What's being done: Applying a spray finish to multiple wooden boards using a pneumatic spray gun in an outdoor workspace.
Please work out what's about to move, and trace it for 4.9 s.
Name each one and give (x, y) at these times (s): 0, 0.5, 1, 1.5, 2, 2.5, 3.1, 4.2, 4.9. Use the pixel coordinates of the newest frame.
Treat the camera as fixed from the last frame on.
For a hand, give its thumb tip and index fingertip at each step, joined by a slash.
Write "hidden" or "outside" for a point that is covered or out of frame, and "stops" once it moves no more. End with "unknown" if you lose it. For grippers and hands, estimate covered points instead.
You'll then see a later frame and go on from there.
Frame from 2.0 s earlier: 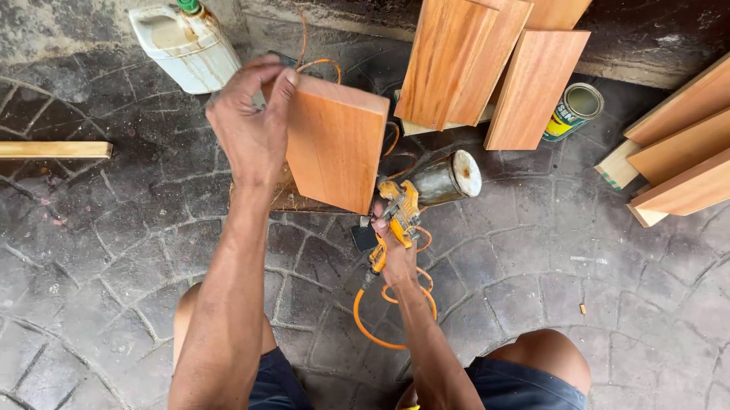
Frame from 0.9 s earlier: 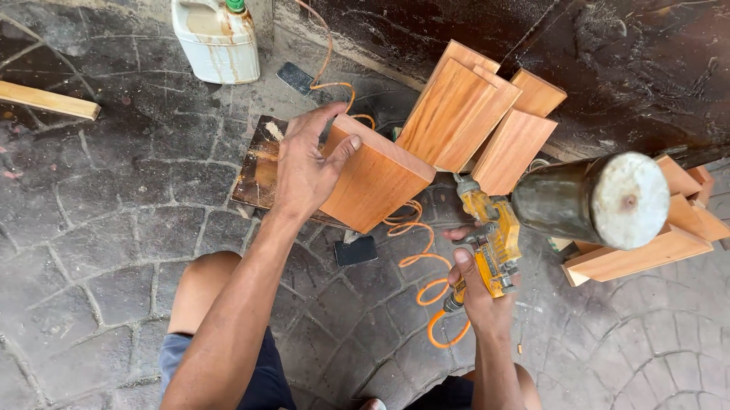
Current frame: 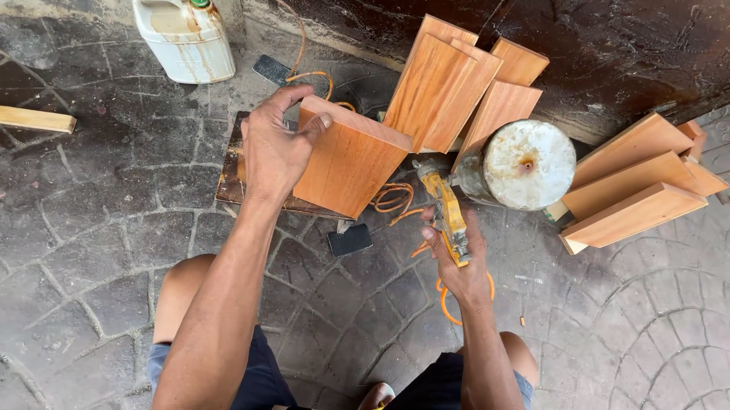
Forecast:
reddish wooden board: (348, 157) (353, 156) (352, 159) (351, 161) (356, 174) (363, 156) (365, 147) (350, 147) (377, 167)
yellow spray gun with metal cup: (459, 198) (463, 196) (479, 173) (482, 167) (456, 157) (490, 195) (437, 227) (556, 130) (453, 196)
left hand: (328, 117)/(313, 90) (334, 114)/(320, 87) (330, 119)/(333, 102) (329, 124)/(338, 110) (381, 144)/(388, 126) (363, 125)/(374, 101) (335, 114)/(330, 73) (292, 116)/(273, 75) (407, 125)/(318, 86)
right hand: (425, 229)/(436, 206) (422, 228)/(433, 200) (438, 208)/(440, 180) (448, 207)/(444, 177) (428, 202)/(416, 170) (449, 226)/(446, 221) (425, 255)/(431, 262) (554, 184)/(545, 157) (429, 222)/(426, 202)

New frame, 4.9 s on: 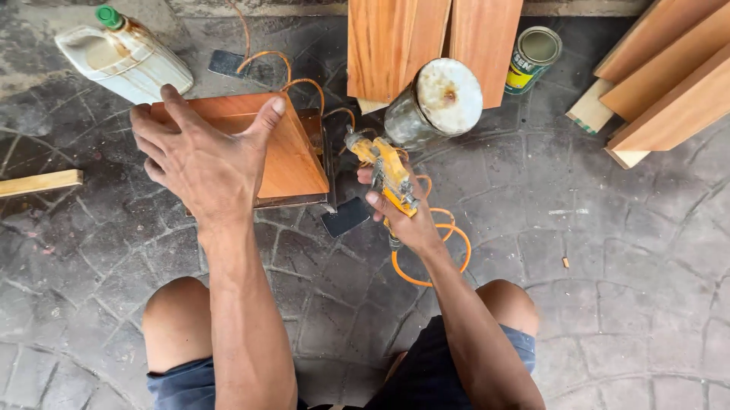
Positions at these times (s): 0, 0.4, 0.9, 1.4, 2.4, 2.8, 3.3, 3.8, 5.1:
reddish wooden board: (274, 154) (276, 159) (280, 135) (279, 118) (246, 114) (242, 116) (237, 121) (235, 119) (249, 115)
yellow spray gun with metal cup: (395, 154) (396, 151) (422, 151) (416, 160) (373, 131) (409, 124) (375, 192) (391, 192) (402, 142)
left hand: (285, 96)/(165, 88) (295, 113)/(154, 91) (305, 130)/(235, 31) (253, 143)/(280, 23) (209, 151)/(185, 51) (233, 151)/(173, 21) (233, 144)/(153, 28) (222, 125)/(170, 63) (219, 75)/(192, 68)
right hand: (371, 192)/(368, 169) (374, 188)/(377, 160) (399, 186)/(394, 172) (395, 201)/(390, 176) (360, 174)/(371, 148) (373, 180)/(387, 142) (368, 229)/(376, 221) (364, 239)/(370, 229) (364, 176)/(362, 157)

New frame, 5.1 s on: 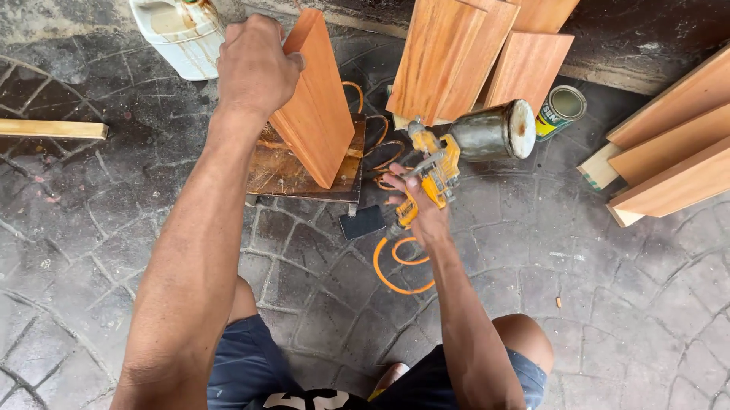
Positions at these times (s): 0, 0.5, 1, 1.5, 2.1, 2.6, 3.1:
reddish wooden board: (316, 102) (278, 151) (312, 144) (308, 165) (308, 163) (299, 163) hidden
yellow spray gun with metal cup: (447, 155) (399, 143) (480, 151) (459, 155) (478, 178) (498, 212) (558, 165)
left hand: (300, 61)/(278, 49) (221, 119)/(217, 109) (241, 139)/(239, 121) (244, 158)/(215, 129) (268, 142)/(223, 110) (253, 145)/(220, 104) unknown
right hand: (409, 179)/(404, 163) (376, 150)/(363, 148) (448, 150)/(439, 132) (417, 168)/(438, 148) (462, 213)/(466, 201) (485, 226)/(483, 226) (537, 176)/(536, 179)

